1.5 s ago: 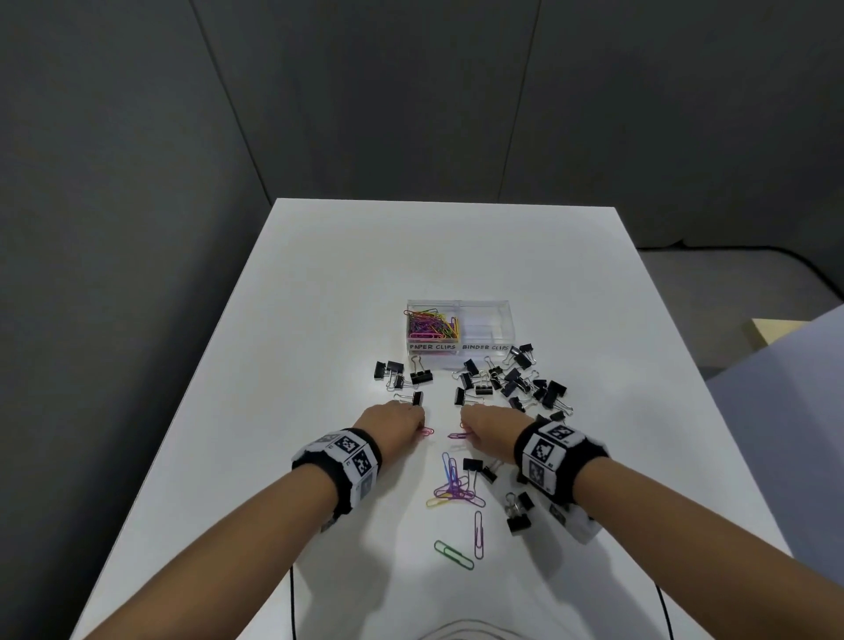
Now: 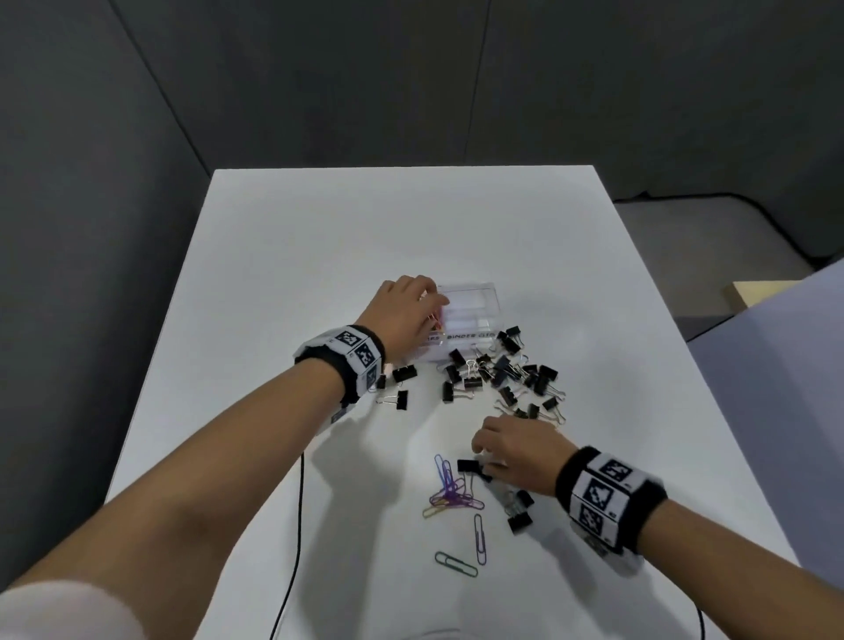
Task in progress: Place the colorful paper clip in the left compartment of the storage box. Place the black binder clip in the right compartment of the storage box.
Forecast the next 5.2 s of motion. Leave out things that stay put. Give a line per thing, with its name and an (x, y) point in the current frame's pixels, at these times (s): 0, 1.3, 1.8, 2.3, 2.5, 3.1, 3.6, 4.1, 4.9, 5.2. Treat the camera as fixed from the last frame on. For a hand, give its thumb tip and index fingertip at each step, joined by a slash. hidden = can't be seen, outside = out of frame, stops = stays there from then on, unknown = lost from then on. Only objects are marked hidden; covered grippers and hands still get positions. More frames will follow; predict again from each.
green paper clip: (455, 563) (455, 563) (455, 563) (455, 563) (455, 563) (460, 503) hidden hidden hidden hidden
purple paper clip: (480, 538) (468, 507) (475, 516) (492, 484) hidden hidden hidden hidden hidden hidden
bunch of colorful paper clips: (452, 490) (436, 445) (429, 458) (400, 461) (384, 484) (382, 410) (380, 357) hidden hidden hidden
left hand: (433, 319)/(444, 298) (423, 445)/(425, 435) (415, 450)/(414, 441) (401, 471)/(380, 466) (411, 491)/(360, 497) (404, 464)/(385, 465) (364, 357)/(381, 339) (395, 295)/(413, 281) (433, 387)/(449, 371) (415, 383)/(431, 368)
right hand: (477, 456)/(470, 441) (483, 496)/(481, 493) (490, 499)/(483, 502) (482, 482)/(482, 483) (463, 527)/(455, 513) (469, 501)/(468, 491) (443, 309)/(437, 299) (452, 302)/(447, 303) (502, 386)/(509, 357) (512, 447)/(505, 368)

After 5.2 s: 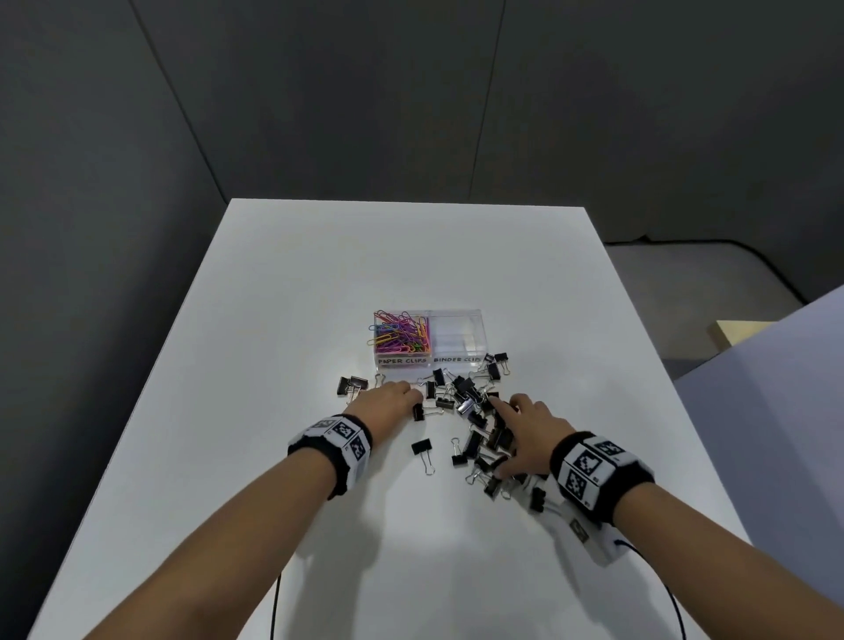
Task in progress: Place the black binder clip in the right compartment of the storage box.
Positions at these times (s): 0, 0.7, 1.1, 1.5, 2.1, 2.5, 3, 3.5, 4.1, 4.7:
left hand: (401, 403)/(417, 391) (410, 394)/(406, 394) (397, 306)/(399, 297) (350, 408)/(344, 361) (349, 301)/(360, 309) (397, 306)/(404, 306) (387, 312)/(379, 321) (397, 309)/(381, 307) (408, 315)/(399, 317) (404, 319)/(404, 320)
right hand: (491, 471)/(489, 393) (472, 447)/(479, 408) (473, 447)/(475, 404) (473, 446)/(475, 399) (466, 443)/(467, 406) (468, 419)/(454, 396) (466, 412)/(453, 384) (459, 416)/(451, 388) (453, 409)/(451, 386) (456, 409)/(450, 387)

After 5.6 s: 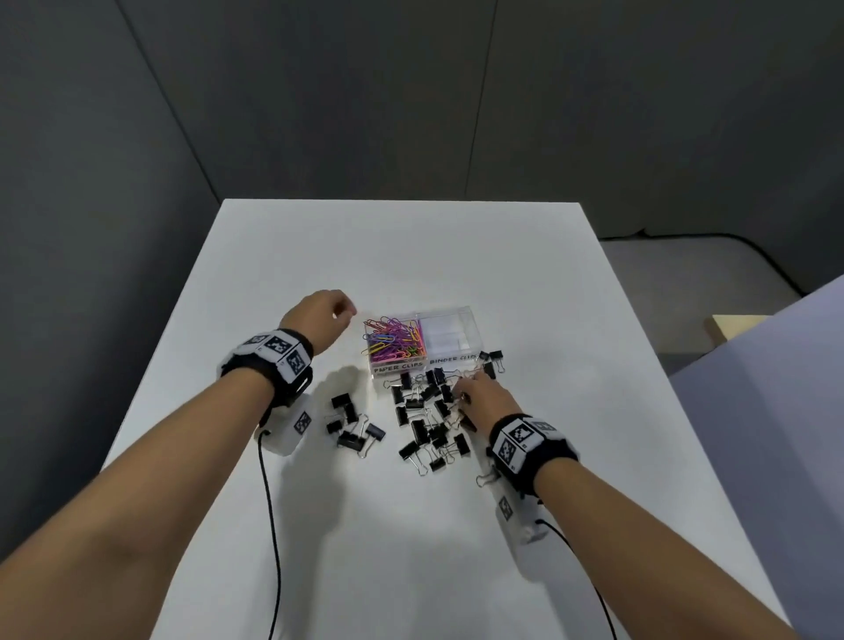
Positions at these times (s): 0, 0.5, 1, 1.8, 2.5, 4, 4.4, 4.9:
bunch of black binder clips: hidden (366, 424) (382, 433) (382, 431) (416, 325) (447, 335) stops
left hand: (346, 308)/(352, 311) (363, 451)/(367, 409) (381, 448)/(380, 417) (383, 438)/(386, 428) (409, 329)/(421, 328) (406, 403)/(421, 373) (416, 412)/(431, 373) (415, 397)/(421, 393)
right hand: (465, 399)/(456, 393) (492, 413)/(479, 411) (527, 479)/(529, 439) (507, 457)/(511, 436) (443, 324)/(439, 298) (478, 417)/(475, 399) (476, 413)/(476, 395) (479, 409)/(479, 406)

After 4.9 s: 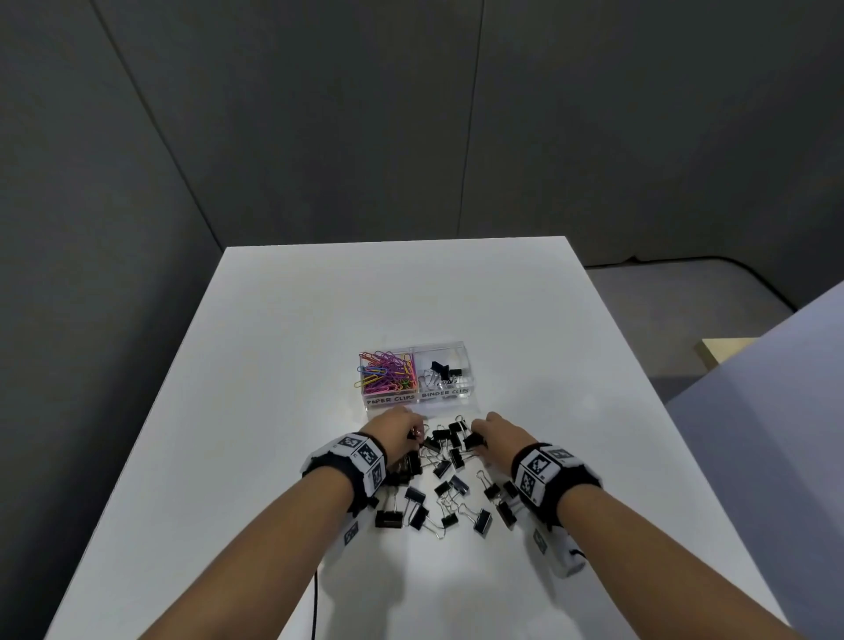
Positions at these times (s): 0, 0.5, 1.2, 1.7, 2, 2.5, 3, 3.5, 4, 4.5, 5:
bunch of black binder clips: (413, 434) (400, 402) (442, 368) (442, 373) (442, 373) (442, 373) (442, 373) (442, 373) hidden hidden hidden
black binder clip: (473, 441) (474, 390) hidden hidden hidden hidden hidden hidden hidden hidden hidden
bunch of black binder clips: hidden hidden hidden (396, 482) (400, 480) (411, 473) (398, 464) (404, 490) (402, 436) (445, 355) (440, 370)
bunch of black binder clips: hidden hidden hidden (503, 508) (490, 487) (483, 474) (482, 466) (473, 412) (464, 356) hidden hidden
left hand: (413, 435)/(420, 431) (407, 401)/(416, 399) (437, 360)/(444, 351) (406, 508)/(407, 431) (404, 519)/(405, 446) (419, 486)/(408, 472) (395, 469)/(404, 462) (412, 508)/(405, 478) (408, 447)/(413, 428) (436, 359)/(453, 351) (448, 417)/(450, 402)
right hand: (478, 444)/(479, 441) (474, 394)/(472, 390) (478, 382)/(475, 373) (499, 544)/(495, 477) (484, 505)/(485, 471) (471, 485)/(478, 461) (478, 465)/(475, 453) (474, 460)/(477, 454) (448, 355)/(452, 357) (480, 390)/(473, 391) (467, 460)/(447, 405)

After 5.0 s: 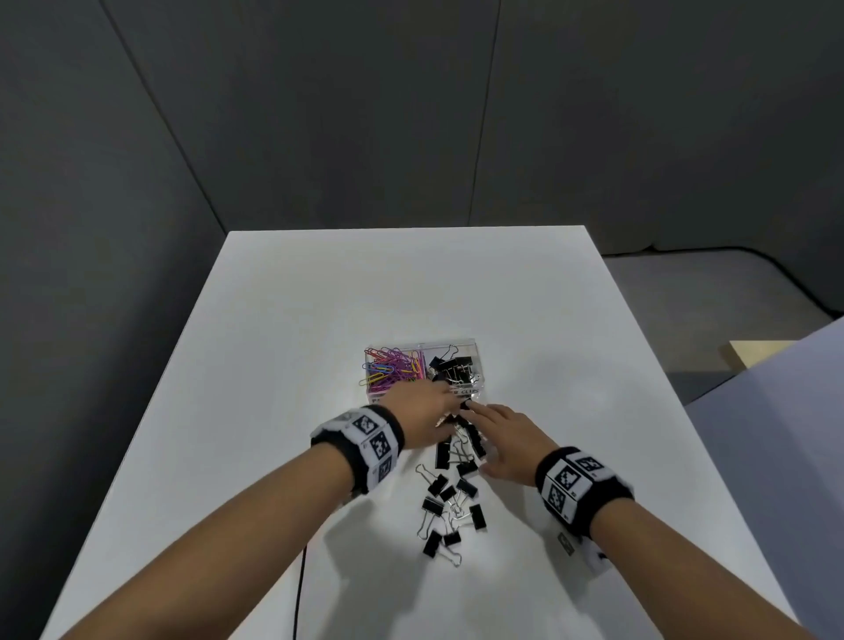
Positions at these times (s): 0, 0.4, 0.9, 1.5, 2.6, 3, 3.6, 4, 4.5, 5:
black binder clip: (477, 517) (477, 517) (477, 517) (477, 517) (477, 517) (477, 517) (477, 517) (477, 517) (477, 517) (492, 599)
black binder clip: hidden hidden hidden hidden (480, 524) (480, 524) (480, 524) (480, 524) (480, 524) (480, 543)
bunch of black binder clips: hidden (443, 448) (446, 450) (454, 451) (454, 456) (461, 464) (428, 403) (439, 349) (464, 361) (464, 361)
left hand: (459, 418)/(460, 402) (441, 467)/(445, 418) (438, 470)/(451, 434) (450, 475)/(448, 436) (456, 477)/(458, 441) (452, 478)/(462, 454) (429, 406)/(439, 402) (427, 348)/(441, 334) (449, 387)/(460, 381) (450, 572)/(456, 481)
right hand: (476, 462)/(457, 404) (478, 448)/(459, 421) (485, 463)/(462, 420) (490, 441)/(483, 432) (476, 446)/(482, 444) (489, 456)/(487, 456) (479, 363)/(475, 369) (479, 352)/(466, 341) (481, 493)/(471, 458) (481, 587)/(465, 495)

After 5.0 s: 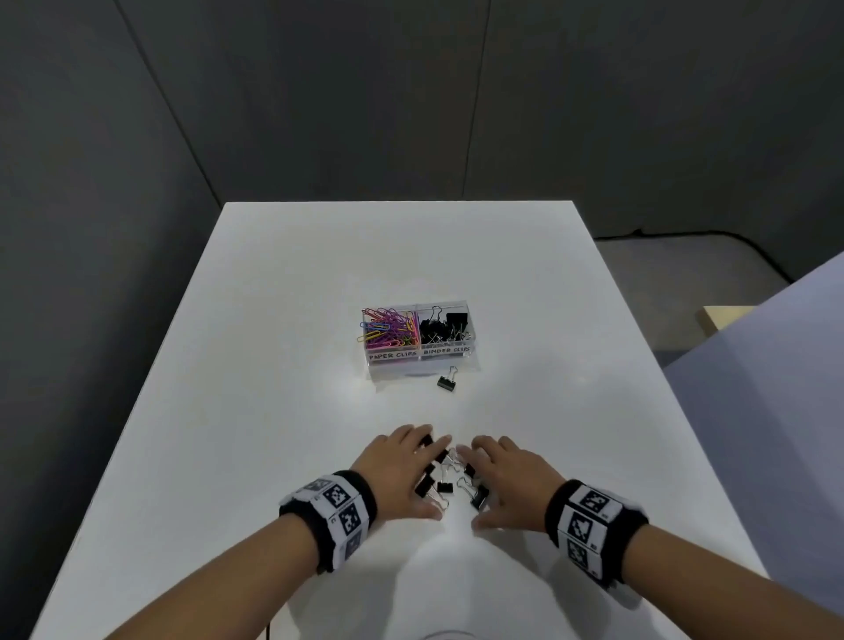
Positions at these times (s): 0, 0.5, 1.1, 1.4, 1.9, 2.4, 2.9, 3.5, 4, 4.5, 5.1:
black binder clip: (423, 486) (428, 462) (426, 444) (421, 438) (433, 461) (433, 461) (433, 461) (427, 452) (420, 440) (406, 437) hidden
black binder clip: (444, 487) (444, 487) (444, 487) (444, 487) (444, 487) (444, 487) (444, 487) (444, 487) (444, 487) (479, 457) hidden
black binder clip: (480, 497) (475, 469) hidden hidden hidden hidden hidden hidden hidden hidden hidden
black binder clip: (442, 455) (446, 436) stops
black binder clip: (470, 470) hidden hidden hidden (485, 453) (470, 443) (463, 437) (473, 426) (487, 423) hidden hidden
black binder clip: (429, 468) hidden hidden hidden (396, 490) stops
left hand: (442, 508)/(448, 429) (434, 482)/(432, 431) (422, 454)/(429, 428) (409, 437)/(416, 427) (401, 413)/(405, 414) (401, 450)/(406, 438) (433, 439)/(416, 438) (427, 454)/(422, 439) (422, 444)/(420, 438) (428, 454)/(404, 441) (403, 491)/(397, 465)
right hand: (470, 520)/(456, 442) (465, 472)/(467, 430) (466, 443)/(469, 422) (481, 426)/(477, 421) (468, 427)/(478, 423) (473, 446)/(475, 431) (495, 414)/(489, 427) (468, 439)/(476, 425) (481, 425)/(477, 428) (469, 461)/(480, 449) (447, 434)/(443, 427)

